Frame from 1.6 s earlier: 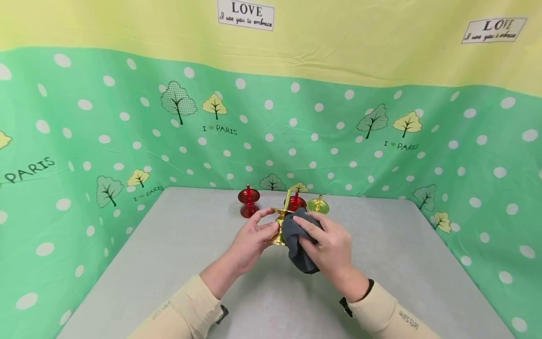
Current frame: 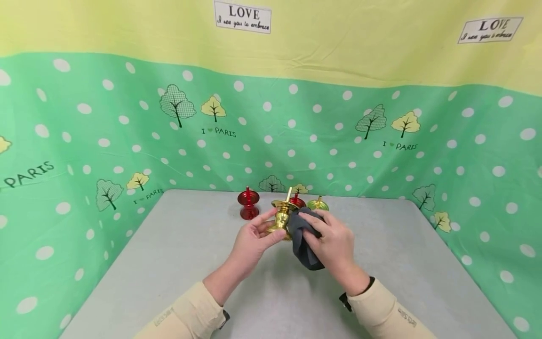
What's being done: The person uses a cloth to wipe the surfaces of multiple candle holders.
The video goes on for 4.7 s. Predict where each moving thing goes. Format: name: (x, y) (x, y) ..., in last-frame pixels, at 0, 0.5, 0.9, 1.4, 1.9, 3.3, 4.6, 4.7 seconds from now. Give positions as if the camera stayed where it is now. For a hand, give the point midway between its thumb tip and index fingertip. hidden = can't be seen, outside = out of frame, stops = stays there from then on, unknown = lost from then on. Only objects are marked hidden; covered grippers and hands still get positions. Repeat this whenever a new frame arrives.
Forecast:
dark gray cloth: (303, 239) (301, 238) (302, 249) (301, 250) (301, 248) (304, 254) (310, 253) (306, 255)
left hand: (279, 221) (283, 227) (277, 221) (282, 225) (282, 225) (283, 236) (278, 233) (280, 232)
right hand: (299, 223) (295, 225) (300, 226) (300, 225) (302, 224) (301, 228) (307, 231) (304, 231)

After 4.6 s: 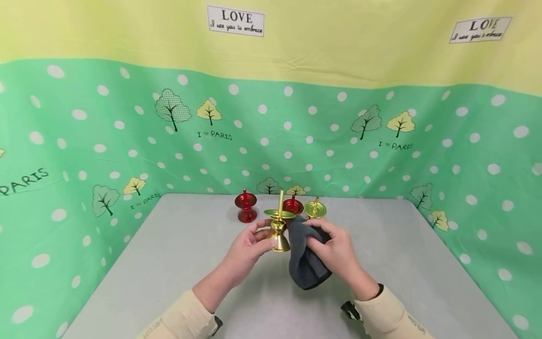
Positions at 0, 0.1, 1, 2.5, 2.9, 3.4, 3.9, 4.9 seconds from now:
gold candle holder: (279, 227) (280, 228) (281, 229) (274, 235) (269, 237) (273, 245) (273, 249) (273, 251)
dark gray cloth: (307, 254) (302, 256) (304, 258) (303, 258) (297, 269) (300, 281) stops
left hand: (275, 235) (276, 234) (277, 234) (273, 237) (270, 238) (273, 247) (273, 251) (274, 256)
right hand: (303, 232) (300, 233) (298, 232) (297, 232) (285, 250) (281, 263) (281, 267) (287, 265)

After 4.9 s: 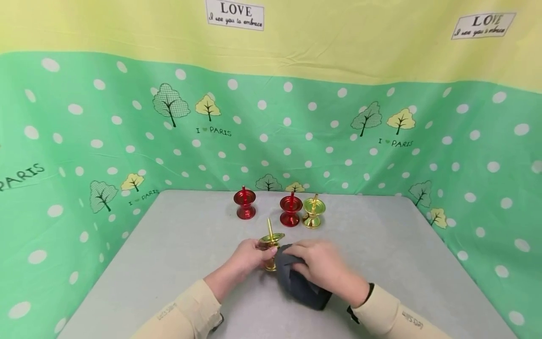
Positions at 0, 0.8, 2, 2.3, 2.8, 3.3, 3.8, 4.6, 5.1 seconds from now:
left hand: (273, 253) (271, 251) (269, 243) (265, 240) (264, 240) (265, 240) (266, 240) (266, 235) (265, 240)

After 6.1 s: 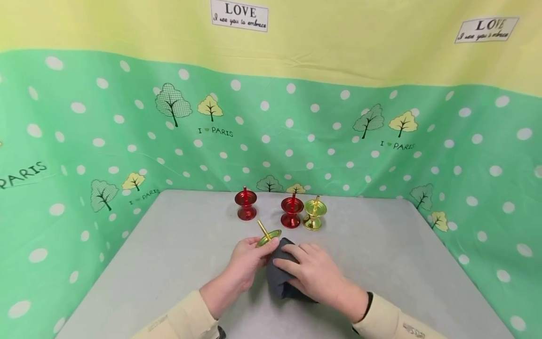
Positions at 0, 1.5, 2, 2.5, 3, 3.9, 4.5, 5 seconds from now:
gold candle holder: (270, 244) (270, 244) (268, 245) (268, 250) (265, 249) (259, 228) (268, 214) (267, 210)
dark gray cloth: (287, 272) (294, 267) (290, 275) (312, 280) (316, 278) (325, 275) (328, 272) (330, 274)
left hand: (269, 241) (266, 236) (265, 241) (263, 242) (262, 242) (257, 222) (264, 210) (264, 208)
right hand: (280, 269) (285, 264) (281, 268) (300, 263) (304, 258) (318, 253) stops

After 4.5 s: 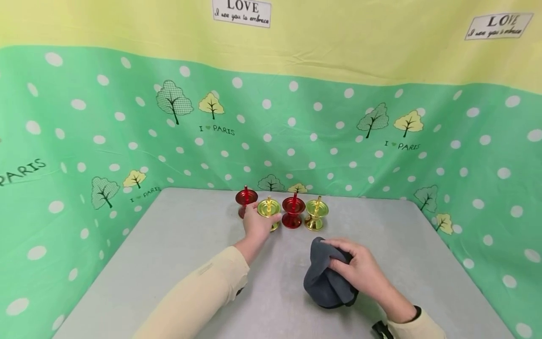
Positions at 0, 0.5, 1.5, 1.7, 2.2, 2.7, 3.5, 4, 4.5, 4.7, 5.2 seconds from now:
red candle holder: (246, 202) (246, 202) (246, 202) (247, 202) (247, 202) (236, 206) (258, 239) (270, 246) (236, 242) (255, 246) (275, 267)
dark gray cloth: (329, 275) (331, 276) (330, 270) (333, 271) (338, 274) (333, 273) (293, 242) (288, 249) (358, 239) (335, 259) (293, 271)
left hand: (265, 210) (265, 208) (232, 198) (237, 198) (240, 198) (235, 200) (266, 241) (280, 252) (242, 235) (256, 238) (276, 258)
right hand: (320, 255) (323, 255) (324, 250) (325, 252) (328, 255) (324, 254) (290, 249) (277, 253) (351, 225) (330, 239) (285, 267)

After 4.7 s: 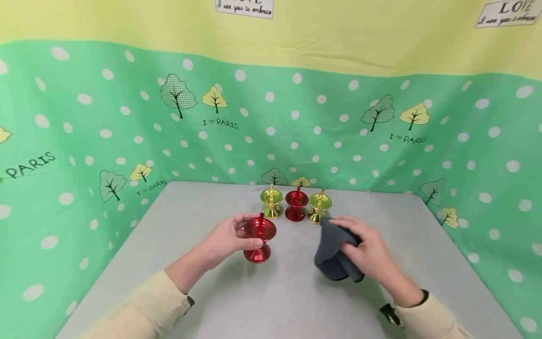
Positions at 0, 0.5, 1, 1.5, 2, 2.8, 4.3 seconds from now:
red candle holder: (258, 239) (278, 260) (274, 262) (273, 264) (274, 264) (275, 262) (272, 247)
dark gray cloth: (337, 252) (295, 264) (293, 267) (298, 267) (299, 268) (300, 268) (296, 258)
left hand: (259, 231) (279, 251) (276, 254) (274, 260) (278, 257) (278, 253) (273, 235)
right hand: (332, 233) (288, 259) (285, 266) (289, 263) (290, 264) (292, 260) (286, 246)

